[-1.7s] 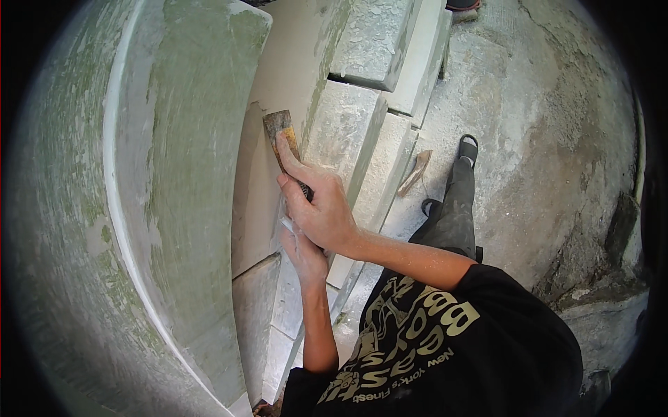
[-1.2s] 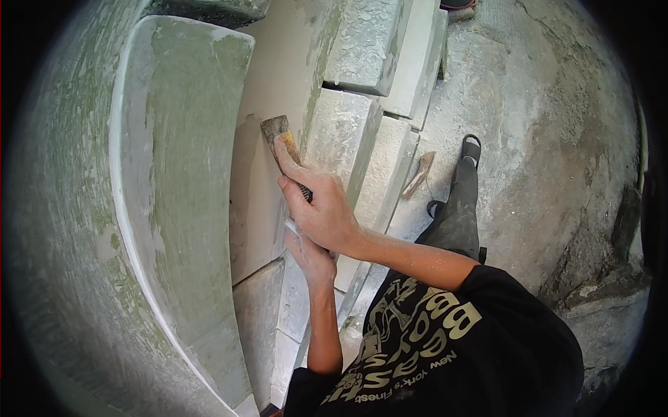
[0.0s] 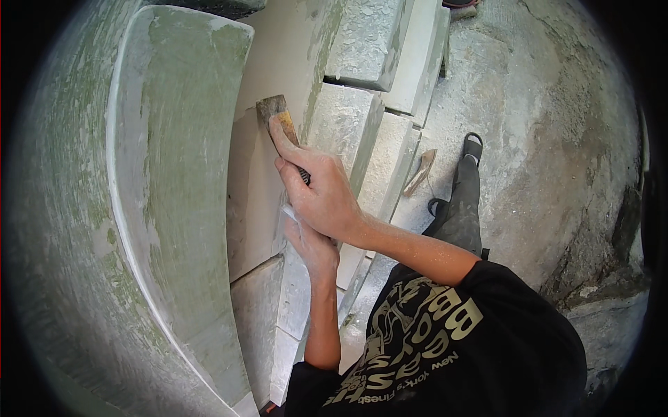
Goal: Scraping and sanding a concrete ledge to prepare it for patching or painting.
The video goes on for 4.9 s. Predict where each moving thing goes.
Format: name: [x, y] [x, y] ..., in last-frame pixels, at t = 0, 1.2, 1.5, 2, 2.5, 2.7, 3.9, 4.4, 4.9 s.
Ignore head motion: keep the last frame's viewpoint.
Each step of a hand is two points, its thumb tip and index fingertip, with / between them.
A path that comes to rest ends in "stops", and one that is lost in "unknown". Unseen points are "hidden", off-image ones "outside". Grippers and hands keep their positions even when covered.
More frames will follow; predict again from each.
metal scraper with black and yellow handle: [289, 146] [298, 160] [297, 157] [291, 150] [294, 152] [293, 151] [278, 102] [391, 183] [485, 144]
small folded piece of white sandpaper: [289, 213] [301, 223] [300, 220] [297, 217] [296, 218] [295, 219] [276, 176] [375, 227] [441, 194]
left hand: [294, 192]/[310, 192] [309, 206]/[318, 197] [308, 202]/[312, 190] [305, 200]/[311, 190] [313, 196]/[310, 185] [304, 192]/[311, 187] [289, 161]/[301, 155] [379, 211]/[396, 212] [449, 185]/[442, 188]
right hand: [283, 159]/[272, 112] [291, 176]/[276, 132] [291, 177]/[275, 133] [289, 173]/[270, 130] [288, 167]/[269, 119] [287, 165]/[267, 116] [275, 119]/[259, 70] [395, 203]/[387, 183] [485, 158]/[488, 157]

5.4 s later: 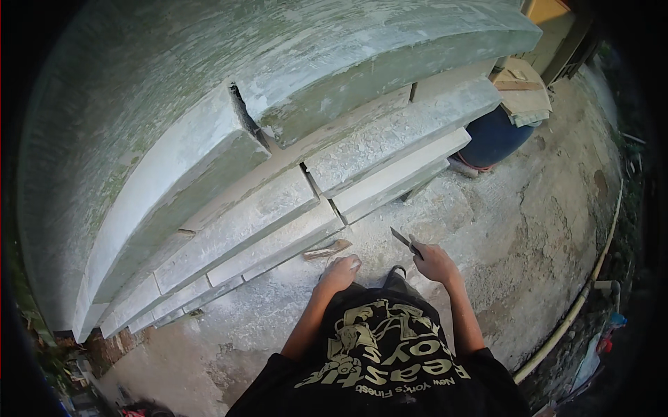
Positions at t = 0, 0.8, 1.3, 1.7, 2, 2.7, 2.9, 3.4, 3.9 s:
metal scraper with black and yellow handle: [410, 245] [363, 152] [362, 140] [347, 140] [346, 139] [347, 137] [343, 139] stops
small folded piece of white sandpaper: [330, 247] [354, 175] [367, 146] [351, 142] [353, 143] [354, 141] [350, 142] [352, 141] [346, 143]
left hand: [358, 265]/[355, 263] [353, 174]/[321, 152] [371, 149]/[323, 144] [352, 145]/[308, 148] [354, 145]/[309, 149] [360, 147]/[313, 146] [356, 148]/[308, 149] [353, 147]/[313, 148] [348, 147]/[306, 149]
right hand: [415, 259]/[410, 238] [384, 165]/[366, 147] [380, 148]/[356, 136] [371, 141]/[344, 134] stops

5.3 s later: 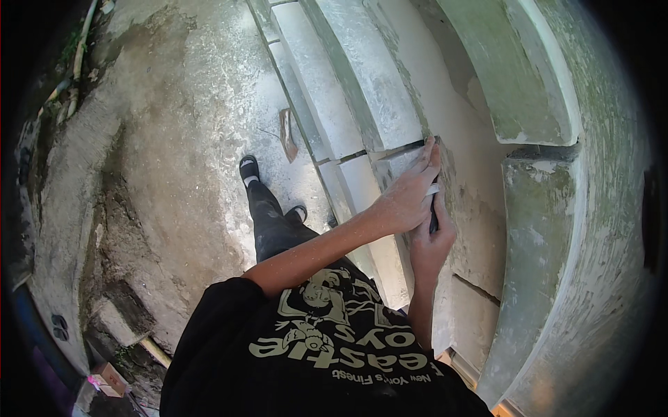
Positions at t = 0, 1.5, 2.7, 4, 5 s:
metal scraper with black and yellow handle: [434, 185] [444, 189] [442, 190] [443, 199] [439, 200]
left hand: [429, 187]/[437, 140] [430, 200]/[444, 150] [424, 196]/[445, 148] stops
right hand: [425, 200]/[438, 179] [436, 212]/[446, 185] [435, 216]/[444, 190] [435, 223]/[451, 193] [429, 223]/[442, 196]

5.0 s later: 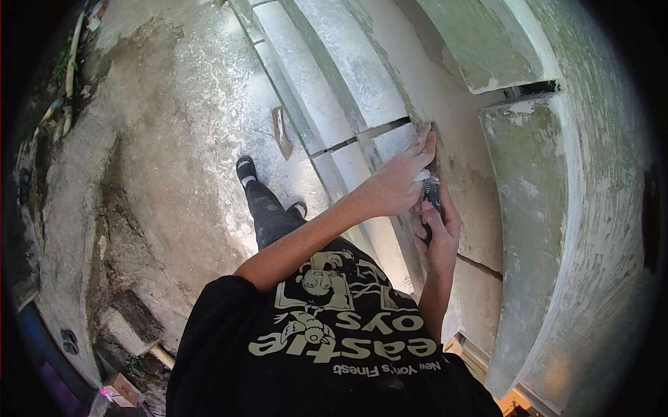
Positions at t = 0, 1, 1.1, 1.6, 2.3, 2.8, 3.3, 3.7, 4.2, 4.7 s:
metal scraper with black and yellow handle: [431, 180] [428, 179] [425, 166] [425, 169] [423, 172] [426, 166] [428, 161] [427, 162] [427, 141] [423, 162]
small folded piece of white sandpaper: [422, 176] [419, 177] [419, 163] [421, 164] [421, 166] [422, 161] [423, 158] [423, 161] [424, 142] [420, 161]
left hand: [415, 182]/[431, 130] [412, 182]/[430, 133] [412, 169]/[425, 116] [414, 169]/[426, 123] [409, 177]/[421, 128] [417, 178]/[422, 117] [412, 163]/[424, 108] [413, 172]/[422, 113] [415, 156]/[416, 98] [410, 168]/[420, 112]
right hand: [422, 205]/[434, 177] [419, 201]/[428, 177] [417, 183]/[426, 159] [415, 190]/[424, 167] [413, 192]/[421, 167] [417, 187]/[426, 162] [419, 177]/[428, 154] [418, 181]/[425, 159] [417, 164]/[423, 140] [412, 179]/[422, 156]

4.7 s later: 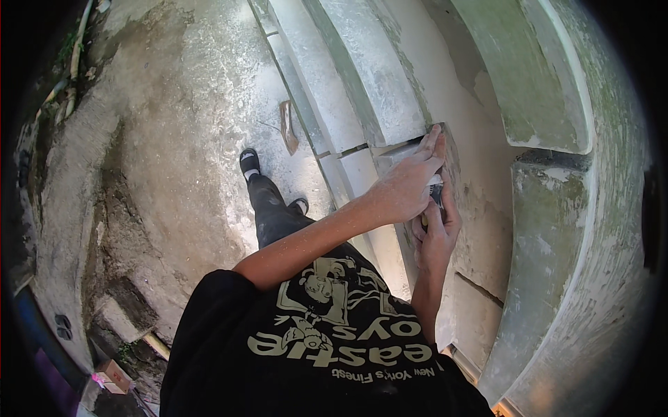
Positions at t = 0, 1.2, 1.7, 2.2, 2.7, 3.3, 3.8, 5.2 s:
metal scraper with black and yellow handle: [436, 181] [434, 182] [434, 183] [434, 161] [427, 146] [441, 180] [437, 185] [446, 224]
small folded piece of white sandpaper: [433, 180] [429, 176] [430, 176] [432, 155] [420, 139] [438, 181] [431, 182] [442, 228]
left hand: [422, 186]/[439, 131] [421, 181]/[434, 141] [420, 184]/[437, 135] [423, 173]/[430, 120] [414, 150]/[425, 109] [427, 187]/[445, 130] [421, 188]/[442, 137] [436, 231]/[456, 175]
right hand: [424, 198]/[435, 174] [425, 193]/[437, 166] [426, 199]/[438, 174] [425, 180]/[432, 155] [422, 163]/[428, 137] [429, 198]/[439, 173] [427, 202]/[436, 179] [439, 236]/[444, 215]

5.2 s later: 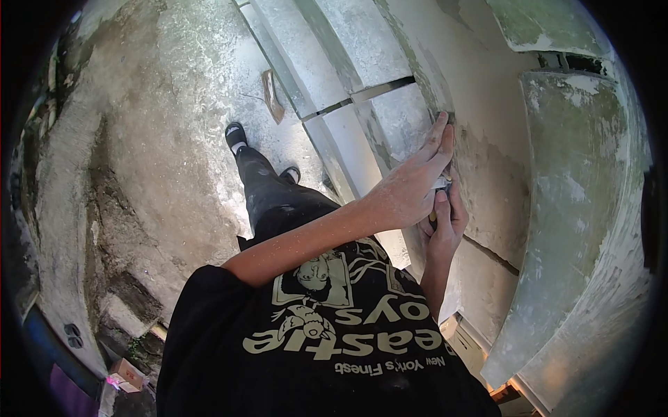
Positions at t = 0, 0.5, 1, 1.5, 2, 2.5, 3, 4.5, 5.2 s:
metal scraper with black and yellow handle: [444, 179] [445, 183] [447, 191] [456, 194] [456, 196] [459, 191] [454, 196] [451, 176] [446, 171]
small folded piece of white sandpaper: [439, 183] [440, 189] [440, 196] [448, 204] [446, 207] [451, 206] [445, 207] [441, 186] [437, 180]
left hand: [432, 187]/[450, 122] [431, 190]/[451, 127] [426, 194]/[452, 138] [439, 202]/[461, 144] [437, 204]/[463, 146] [438, 204]/[469, 142] [437, 204]/[465, 146] [433, 189]/[464, 131] [427, 180]/[448, 122]
right hand: [437, 194]/[441, 171] [439, 195]/[442, 171] [444, 206]/[448, 181] [450, 213]/[456, 186] [444, 208]/[451, 185] [447, 210]/[458, 186] [447, 208]/[459, 181] [438, 189]/[450, 167] [439, 185]/[442, 162]

